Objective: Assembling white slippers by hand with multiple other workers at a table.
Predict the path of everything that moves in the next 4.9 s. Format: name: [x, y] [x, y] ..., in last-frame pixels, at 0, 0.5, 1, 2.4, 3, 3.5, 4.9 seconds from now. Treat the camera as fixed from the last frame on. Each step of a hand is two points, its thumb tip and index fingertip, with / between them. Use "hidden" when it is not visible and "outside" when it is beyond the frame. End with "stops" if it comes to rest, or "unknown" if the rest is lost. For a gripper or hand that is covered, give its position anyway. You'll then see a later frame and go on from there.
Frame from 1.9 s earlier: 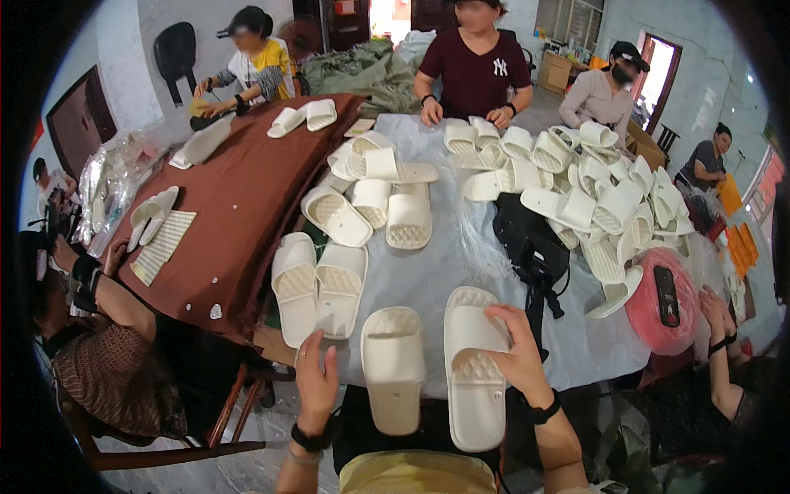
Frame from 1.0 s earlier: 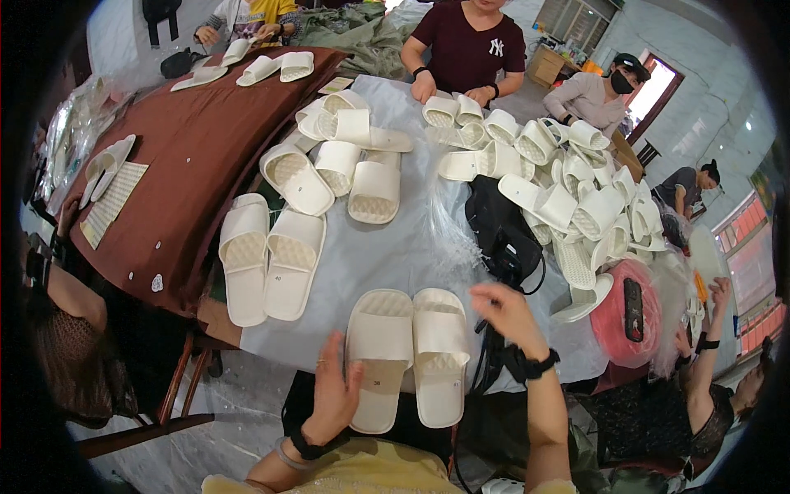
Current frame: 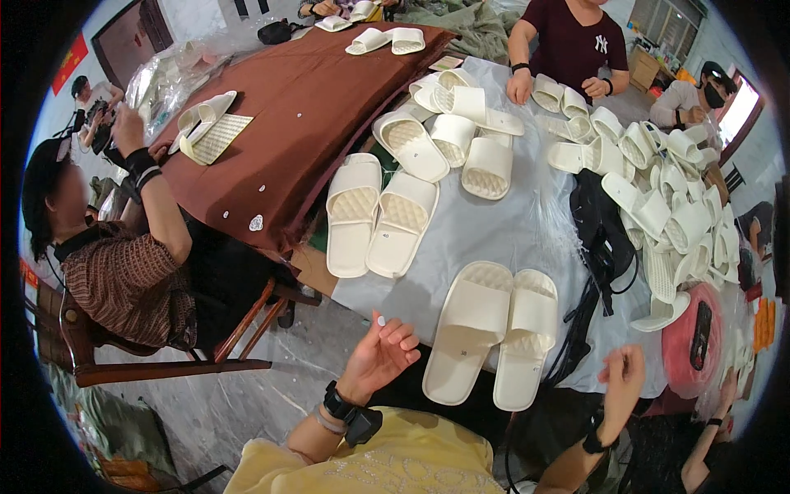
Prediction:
thin clear plastic tie: [610, 354] hidden hidden [510, 411] [537, 413] [566, 416] hidden
left hand: [374, 311]/[382, 338] [235, 263]/[244, 268] [448, 370]/[459, 377] [484, 421]/[486, 421] [489, 403]/[489, 406] [521, 430]/[520, 436] [351, 466]/[364, 460]
right hand: [617, 352]/[616, 357] [665, 422]/[649, 416] [567, 438]/[572, 429] [529, 376]/[535, 373] [590, 399]/[585, 401] [614, 396]/[608, 397] unknown

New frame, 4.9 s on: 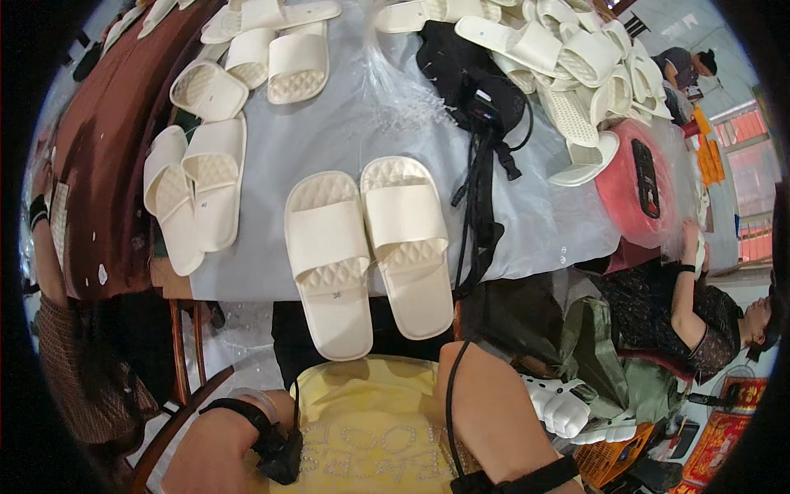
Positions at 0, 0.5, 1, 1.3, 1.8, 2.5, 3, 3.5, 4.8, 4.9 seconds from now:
thin clear plastic tie: hidden hidden [394, 327] [375, 276] [331, 229] [326, 227] [396, 193] [416, 226] [415, 212] [420, 174]
left hand: outside outside [299, 342]/[313, 339] [328, 287]/[344, 291] [344, 257]/[350, 248] [316, 303]/[330, 274] [374, 167]/[373, 168] [404, 193]/[411, 191] [407, 179]/[410, 172] [406, 172]/[406, 163]
right hand: [693, 437]/[680, 454] [614, 434]/[609, 461] [479, 347]/[482, 357] [424, 258]/[408, 238] [323, 203]/[328, 200] [337, 173]/[340, 168] [439, 229]/[417, 228] [416, 264]/[411, 266] [429, 282]/[421, 274] [439, 218]/[436, 199]

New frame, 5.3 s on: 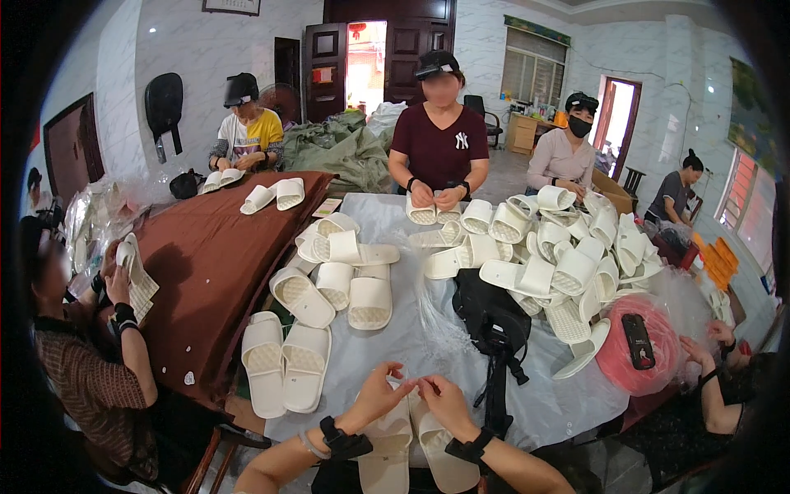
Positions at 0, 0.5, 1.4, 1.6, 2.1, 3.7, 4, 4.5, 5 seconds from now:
thin clear plastic tie: [413, 380] [407, 391] [422, 396] stops
left hand: [413, 382]/[401, 371] [411, 406]/[408, 385] [420, 406]/[420, 402] [410, 397]/[412, 397] [406, 394]/[406, 395] [414, 402]/[413, 401] stops
right hand: [423, 383]/[420, 382] [413, 399]/[409, 391] [431, 394]/[427, 390] [441, 388]/[436, 382] [437, 393]/[433, 389] [428, 403]/[425, 396] stops

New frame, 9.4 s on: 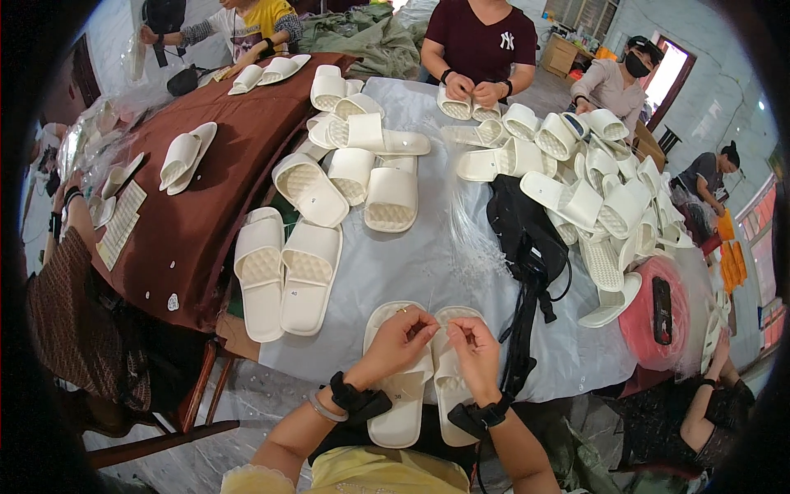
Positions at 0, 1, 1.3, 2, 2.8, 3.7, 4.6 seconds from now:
left hand: [434, 329]/[433, 326] [430, 327]/[428, 325] [436, 331]/[438, 327] [418, 327]/[419, 323] stops

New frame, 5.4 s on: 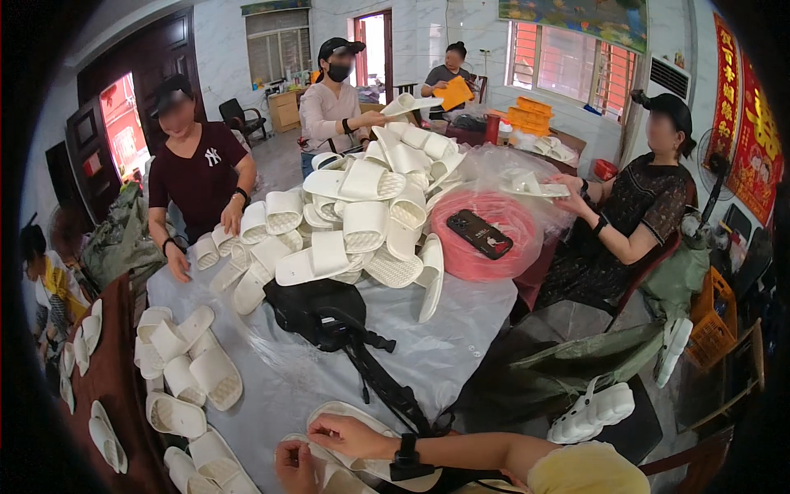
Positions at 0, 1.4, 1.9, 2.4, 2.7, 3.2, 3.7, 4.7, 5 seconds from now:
right hand: [316, 439]/[312, 434] [327, 425]/[322, 422] [325, 435]/[321, 430] [327, 427]/[322, 423] [327, 420]/[323, 415] [327, 436]/[322, 431] [326, 432]/[322, 427] [326, 436]/[322, 430] [324, 440]/[321, 433]

